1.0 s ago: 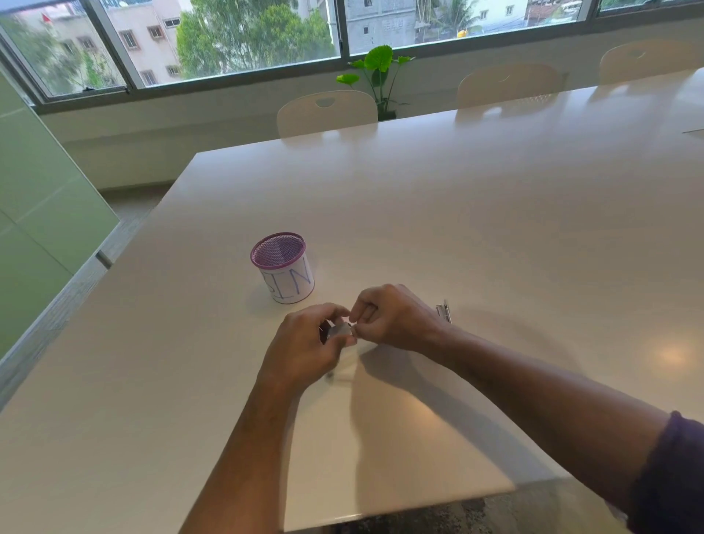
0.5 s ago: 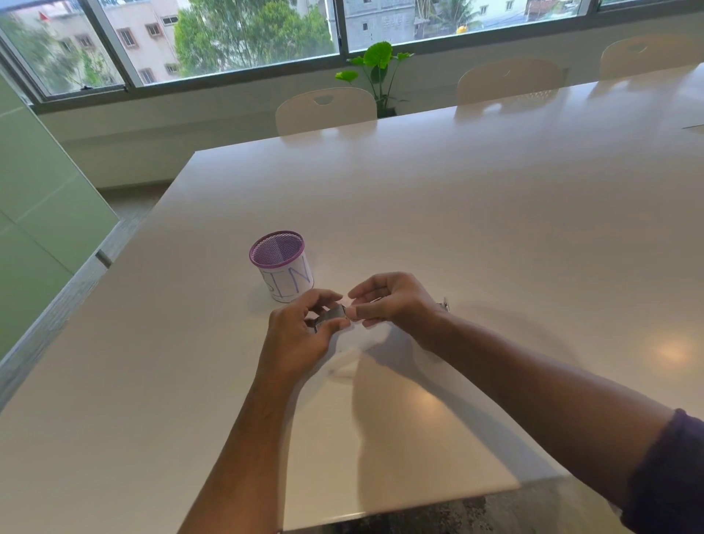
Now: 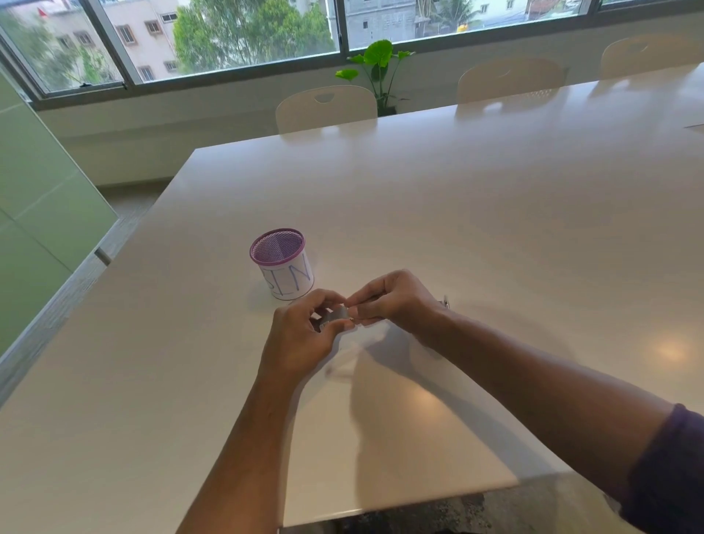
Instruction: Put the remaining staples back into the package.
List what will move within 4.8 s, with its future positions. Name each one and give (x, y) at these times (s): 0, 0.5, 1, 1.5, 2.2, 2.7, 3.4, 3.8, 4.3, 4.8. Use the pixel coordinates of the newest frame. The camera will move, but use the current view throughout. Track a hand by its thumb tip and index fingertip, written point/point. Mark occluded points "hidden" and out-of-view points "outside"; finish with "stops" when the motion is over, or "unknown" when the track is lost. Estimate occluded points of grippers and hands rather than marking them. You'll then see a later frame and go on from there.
small staple box: (336, 315) (336, 327) (337, 329) (339, 325) (339, 327) (338, 328) (338, 327) (337, 327) (340, 328) (344, 332)
left hand: (355, 323)/(347, 305) (349, 339)/(342, 311) (317, 336)/(329, 326) (326, 342)/(330, 327) (330, 344)/(329, 333) (321, 341)/(325, 335) (328, 348)/(329, 334) (331, 338)/(324, 328) (339, 344)/(332, 328) (352, 343)/(343, 321)
right hand: (353, 313)/(350, 306) (356, 325)/(350, 319) (358, 326)/(352, 316) (357, 325)/(351, 310) (359, 323)/(348, 311) (362, 319)/(348, 314) (356, 327)/(349, 314) (354, 327)/(350, 313) (354, 321)/(346, 314) (411, 277)/(406, 269)

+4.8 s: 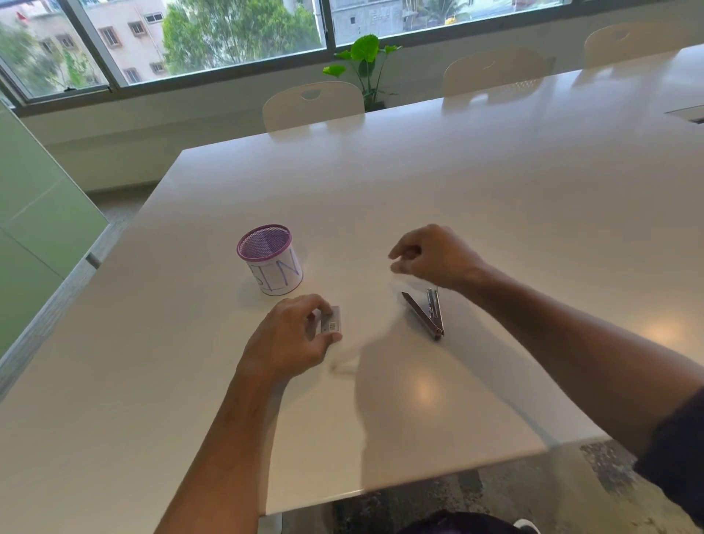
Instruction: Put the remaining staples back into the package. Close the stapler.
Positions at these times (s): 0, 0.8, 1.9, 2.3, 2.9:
metal stapler: (430, 315) (429, 315) (431, 291) (431, 299) (427, 307)
left hand: (341, 334)/(332, 313) (401, 289)/(391, 258) (415, 283)/(436, 298) (421, 292)/(423, 314) (382, 285)/(384, 283)
right hand: (397, 268)/(392, 259) (403, 286)/(414, 290) (390, 259)/(422, 271) (402, 278)/(425, 284) (386, 280)/(429, 291)

